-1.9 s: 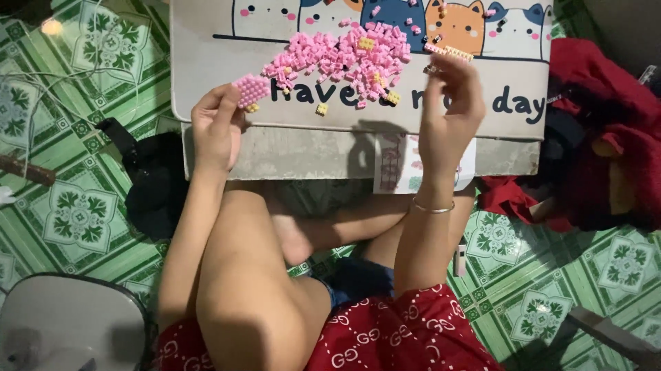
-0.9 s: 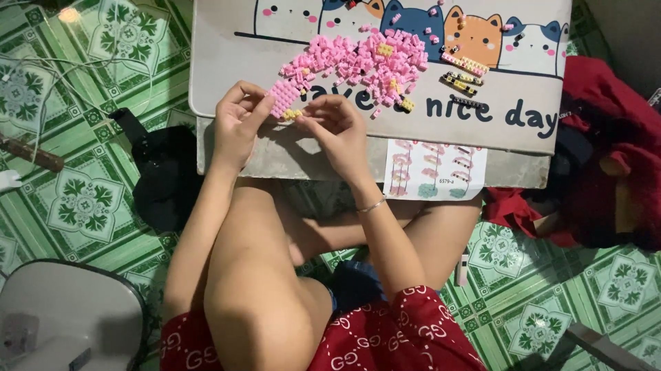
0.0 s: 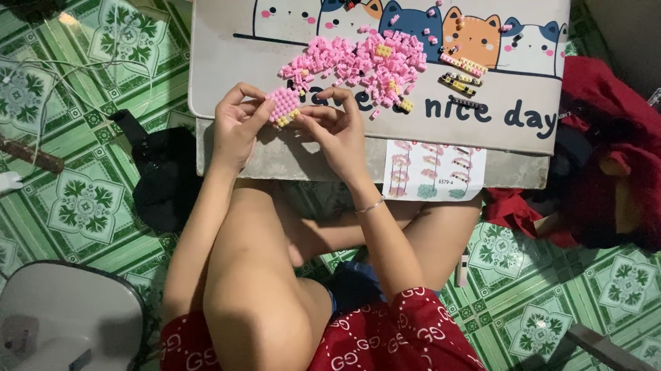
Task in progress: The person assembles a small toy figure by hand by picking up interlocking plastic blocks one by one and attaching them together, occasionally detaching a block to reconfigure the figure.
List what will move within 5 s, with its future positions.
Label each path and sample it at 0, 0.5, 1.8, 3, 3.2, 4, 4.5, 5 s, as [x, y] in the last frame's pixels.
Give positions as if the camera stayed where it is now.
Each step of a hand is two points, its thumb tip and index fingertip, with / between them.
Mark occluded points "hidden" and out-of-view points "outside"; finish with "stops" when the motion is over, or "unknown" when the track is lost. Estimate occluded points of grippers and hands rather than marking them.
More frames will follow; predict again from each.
left hand: [272, 100]/[264, 101] [272, 99]/[264, 100] [271, 98]/[264, 99] [276, 102]/[269, 99] [279, 103]/[270, 99] [291, 115]/[275, 96] [292, 114]/[280, 95] [296, 116]/[284, 97]
right hand: [302, 118]/[321, 96] [301, 119]/[320, 96] [301, 119]/[318, 96] [300, 118]/[317, 95] [298, 118]/[315, 95] [299, 114]/[314, 94] [294, 117]/[298, 102] [293, 119]/[298, 106]

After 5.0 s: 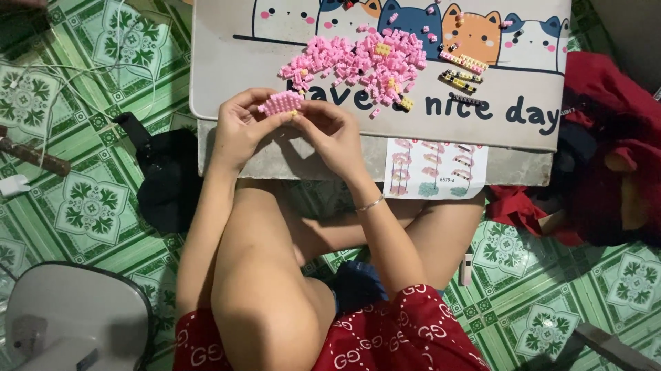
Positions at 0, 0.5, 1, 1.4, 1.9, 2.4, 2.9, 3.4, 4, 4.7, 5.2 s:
left hand: [293, 115]/[281, 96] [287, 111]/[280, 104] [284, 108]/[278, 103] [285, 108]/[278, 101] [284, 109]/[278, 100] [284, 109]/[277, 100] [284, 110]/[277, 101] [284, 109]/[276, 103] [284, 111]/[279, 104] [288, 111]/[277, 102] [280, 107]/[277, 101]

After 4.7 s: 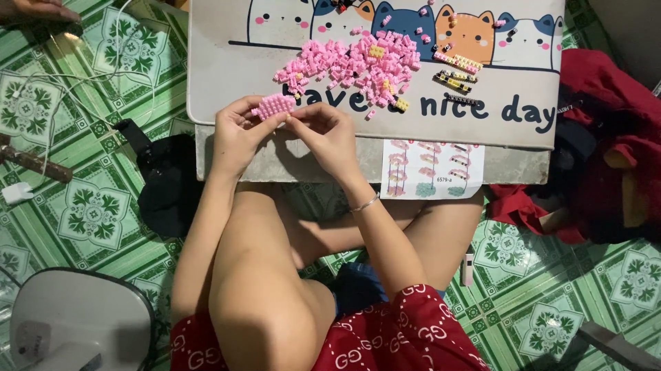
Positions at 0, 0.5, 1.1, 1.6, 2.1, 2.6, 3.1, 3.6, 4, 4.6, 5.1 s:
pink block figure: [274, 106] [273, 105] [281, 108] [284, 106] [284, 108] [286, 109] [288, 111] [282, 115] [276, 116] [285, 119] [282, 120]
small yellow block: [284, 119] [283, 120] [289, 122] [294, 124] [290, 123] [293, 124] [293, 126] [287, 131] [282, 132] [293, 132] [287, 136]
left hand: [285, 115]/[274, 106] [277, 112]/[274, 105] [278, 117]/[269, 105] [276, 114]/[268, 103] [257, 102]/[266, 102] [253, 101]/[262, 106] [263, 111]/[262, 107] [253, 112]/[254, 110] [247, 114]/[249, 113] [259, 121]/[258, 119] [262, 121]/[259, 117]
right hand: [285, 122]/[291, 115] [285, 124]/[290, 110] [288, 122]/[289, 116] [298, 117]/[293, 117] [305, 113]/[303, 95] [308, 112]/[306, 98] [311, 116]/[308, 102] [307, 124]/[306, 110] [307, 121]/[303, 108] [307, 120]/[307, 103] [303, 124]/[301, 110]

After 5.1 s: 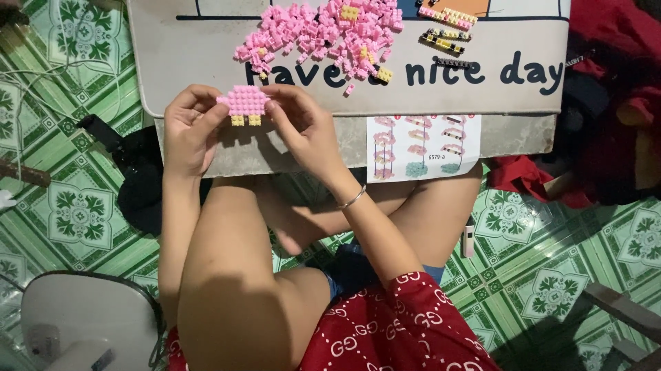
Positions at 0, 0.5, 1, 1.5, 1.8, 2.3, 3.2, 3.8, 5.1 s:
pink block figure: [245, 102] [245, 113] [247, 115] [247, 115] [247, 115] [247, 114] [245, 113] [240, 108] [241, 104]
left hand: [225, 105]/[221, 99] [238, 116]/[234, 107] [241, 119]/[236, 111] [241, 120]/[236, 112] [237, 118]/[233, 110] [235, 115]/[231, 106] [236, 115]/[231, 106] [226, 104]/[222, 96] [233, 108]/[224, 91]
right hand: [267, 106]/[263, 89] [259, 111]/[253, 98] [257, 115]/[253, 106] [258, 114]/[253, 107] [258, 114]/[253, 105] [271, 103]/[258, 90] [252, 121]/[258, 99] [253, 125]/[255, 90] [257, 119]/[259, 89]

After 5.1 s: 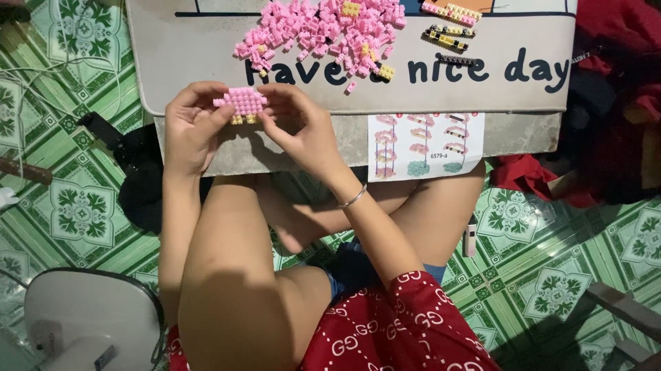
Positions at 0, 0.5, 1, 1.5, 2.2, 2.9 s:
left hand: [235, 106]/[225, 88] [246, 117]/[231, 90] [255, 117]/[245, 104] [256, 118]/[250, 110] stops
right hand: [259, 116]/[261, 87] [259, 116]/[260, 88] [256, 117]/[255, 100] [259, 114]/[260, 107] [259, 121]/[261, 114] [256, 123]/[261, 116]

